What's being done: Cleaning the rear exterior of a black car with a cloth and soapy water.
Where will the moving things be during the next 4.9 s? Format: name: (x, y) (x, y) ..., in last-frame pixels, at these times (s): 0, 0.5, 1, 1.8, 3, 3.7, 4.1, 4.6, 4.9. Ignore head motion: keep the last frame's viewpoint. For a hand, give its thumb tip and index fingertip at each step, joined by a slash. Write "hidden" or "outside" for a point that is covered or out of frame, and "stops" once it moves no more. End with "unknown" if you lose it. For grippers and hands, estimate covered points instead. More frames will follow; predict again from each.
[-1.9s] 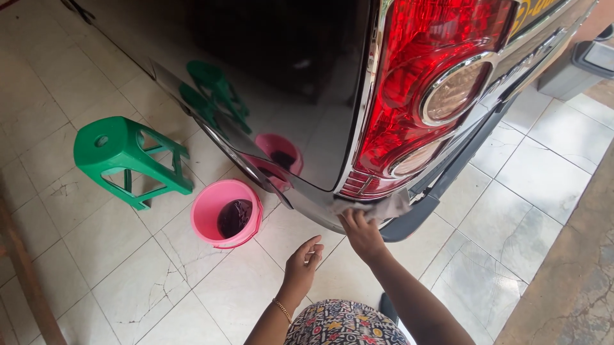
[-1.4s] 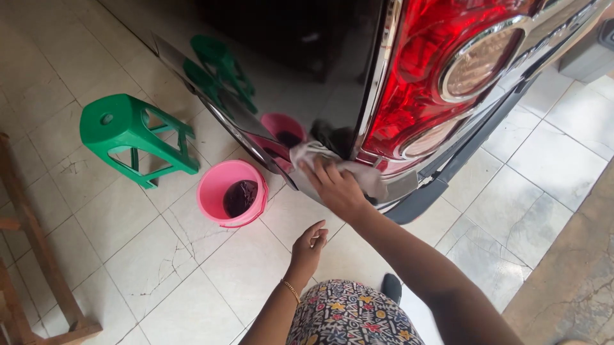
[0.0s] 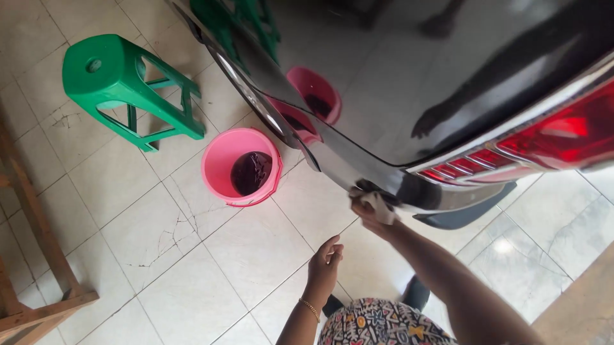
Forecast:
light gray cleaning cloth: (375, 203) (390, 216) (366, 178) (533, 179) (573, 190) (609, 145) (563, 171) (530, 164) (547, 149)
left hand: (341, 248)/(339, 237) (336, 245)/(334, 236) (349, 244)/(346, 231) (395, 250)/(393, 234) (476, 238)/(467, 224) (502, 221)/(483, 199) (530, 219)/(508, 195) (526, 215)/(509, 197) (521, 219)/(504, 202)
right hand: (381, 198)/(367, 193) (386, 217)/(377, 209) (370, 213)/(350, 192) (511, 197)/(540, 168) (554, 216)/(580, 192) (590, 175)/(605, 152) (551, 190)/(560, 165) (535, 171)/(533, 158) (531, 163)/(532, 147)

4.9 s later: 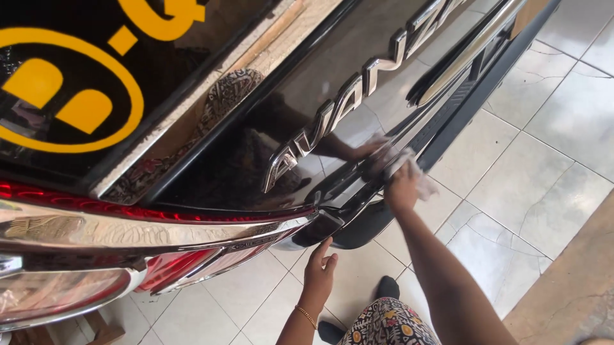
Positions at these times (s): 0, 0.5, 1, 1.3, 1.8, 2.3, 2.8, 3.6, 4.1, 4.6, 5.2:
light gray cleaning cloth: (405, 168) (395, 191) (360, 242) (388, 214) (329, 258) (318, 251) (348, 255) (363, 265) (390, 217) (435, 163) (440, 132)
left hand: (336, 254)/(331, 237) (333, 261)/(327, 241) (313, 283)/(307, 261) (300, 291)/(295, 269) (294, 289)/(290, 267) (290, 286)/(287, 264) (287, 287)/(285, 266) (324, 280)/(321, 261) (373, 252)/(368, 235) (403, 221)/(396, 204) (400, 216)/(391, 199)
right hand: (391, 183)/(393, 167) (396, 199)/(388, 190) (365, 244)/(367, 235) (373, 225)/(373, 207) (341, 264)/(339, 251) (312, 273)/(306, 260) (354, 266)/(352, 261) (378, 254)/(378, 249) (391, 237)/(383, 220) (425, 186)/(423, 171) (426, 155)/(431, 138)

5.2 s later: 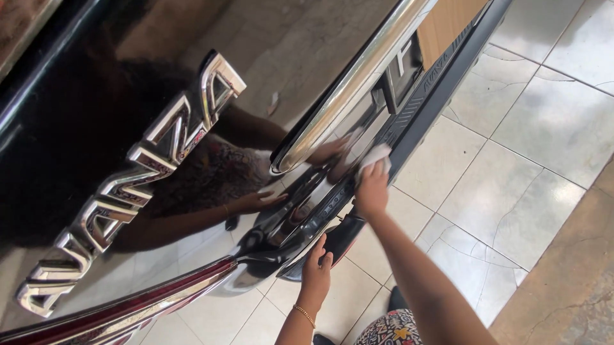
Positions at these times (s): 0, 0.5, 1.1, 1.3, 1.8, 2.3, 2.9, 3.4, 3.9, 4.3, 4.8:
light gray cleaning cloth: (375, 160) (362, 179) (326, 209) (313, 213) (303, 195) (323, 191) (252, 222) (226, 227) (212, 242) (224, 237) (216, 238)
left hand: (330, 253)/(324, 233) (324, 257)/(317, 238) (308, 268)/(302, 248) (299, 274)/(293, 253) (290, 284)/(286, 264) (290, 287)/(286, 267) (271, 289)/(270, 267) (240, 290)/(240, 259) (228, 290)/(231, 254) (228, 284)/(226, 250) (237, 277)/(236, 244)
right hand: (363, 184)/(367, 166) (364, 181)/(365, 171) (335, 211)/(328, 200) (311, 235)/(307, 217) (301, 215)/(300, 196) (323, 205)/(325, 188) (259, 246)/(245, 225) (228, 250)/(216, 225) (218, 253)/(203, 229) (231, 256)/(218, 230) (226, 249)/(206, 225)

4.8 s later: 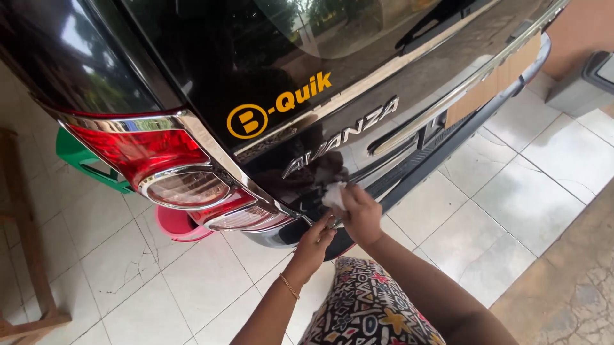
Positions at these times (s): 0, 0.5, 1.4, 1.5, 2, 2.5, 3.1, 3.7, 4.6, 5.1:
light gray cleaning cloth: (335, 196) (339, 185) (328, 192) (320, 188) (329, 184) (354, 170) (357, 171) (355, 166) (329, 219) (349, 188)
left hand: (331, 229)/(329, 210) (328, 226)/(326, 204) (318, 235)/(318, 215) (313, 233)/(315, 214) (316, 233)/(318, 214) (327, 226)/(328, 205) (333, 219)/(332, 200) (330, 224)/(329, 205) (312, 226)/(317, 226) (300, 247)/(303, 216)
right hand: (336, 207)/(335, 186) (337, 190)/(343, 171) (327, 202)/(330, 181) (323, 193)/(330, 171) (335, 187)/(345, 170) (352, 177)/(363, 161) (354, 176)/(368, 159) (356, 174)/(365, 156) (349, 209)/(359, 182) (360, 192)/(368, 168)

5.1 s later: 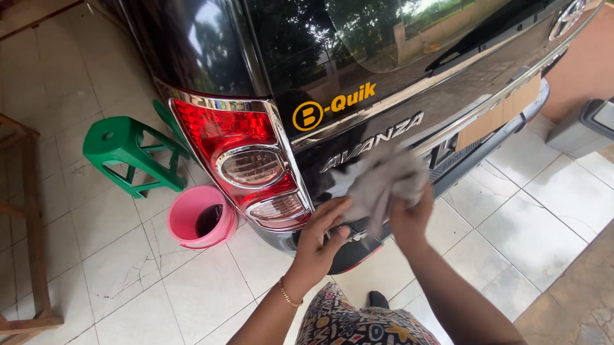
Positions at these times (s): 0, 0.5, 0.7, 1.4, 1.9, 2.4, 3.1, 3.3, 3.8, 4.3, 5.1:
light gray cleaning cloth: (387, 185) (326, 154) (319, 161) (308, 134) (281, 27) (354, 157) (425, 110) (340, 153) (410, 134) (346, 168) (352, 191)
left hand: (347, 228)/(350, 202) (321, 219)/(319, 198) (318, 210)/(314, 189) (319, 204)/(309, 170) (326, 198)/(316, 163) (353, 222)/(358, 204) (347, 220)/(347, 197) (347, 223)/(350, 208) (348, 233)/(351, 215) (335, 238)/(337, 219) (351, 234)/(350, 214)
right hand: (396, 188)/(406, 167) (334, 180)/(335, 134) (333, 182)/(317, 137) (336, 158)/(305, 103) (299, 80)/(273, 14) (379, 178)/(360, 132) (401, 139)/(417, 111) (352, 176)/(344, 140) (388, 156)/(408, 130) (354, 192)/(340, 161) (366, 210)/(355, 178)

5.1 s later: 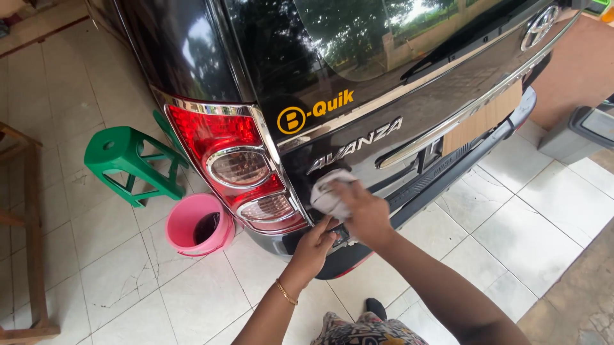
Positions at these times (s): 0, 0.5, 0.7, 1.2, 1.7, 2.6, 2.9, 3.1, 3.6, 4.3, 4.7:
light gray cleaning cloth: (333, 193) (337, 175) (398, 147) (371, 178) (349, 183) (418, 123) (352, 171) (362, 175) (347, 186) (355, 182) (366, 143)
left hand: (333, 235)/(333, 216) (342, 228)/(345, 214) (345, 227)/(348, 207) (360, 235)/(362, 219) (339, 219)/(339, 200) (308, 226)/(309, 210) (309, 226)/(310, 211) (308, 226)/(310, 211) (301, 228)/(303, 213) (305, 229)/(307, 214) (309, 227)/(311, 213)
right hand: (347, 211)/(335, 181) (347, 208)/(338, 169) (382, 167)/(388, 143) (374, 194)/(378, 164) (360, 207)/(353, 177) (384, 151)/(395, 134) (355, 197)/(355, 165) (368, 196)/(364, 164) (358, 203)/(342, 183) (369, 201)/(357, 175) (362, 170)/(373, 135)

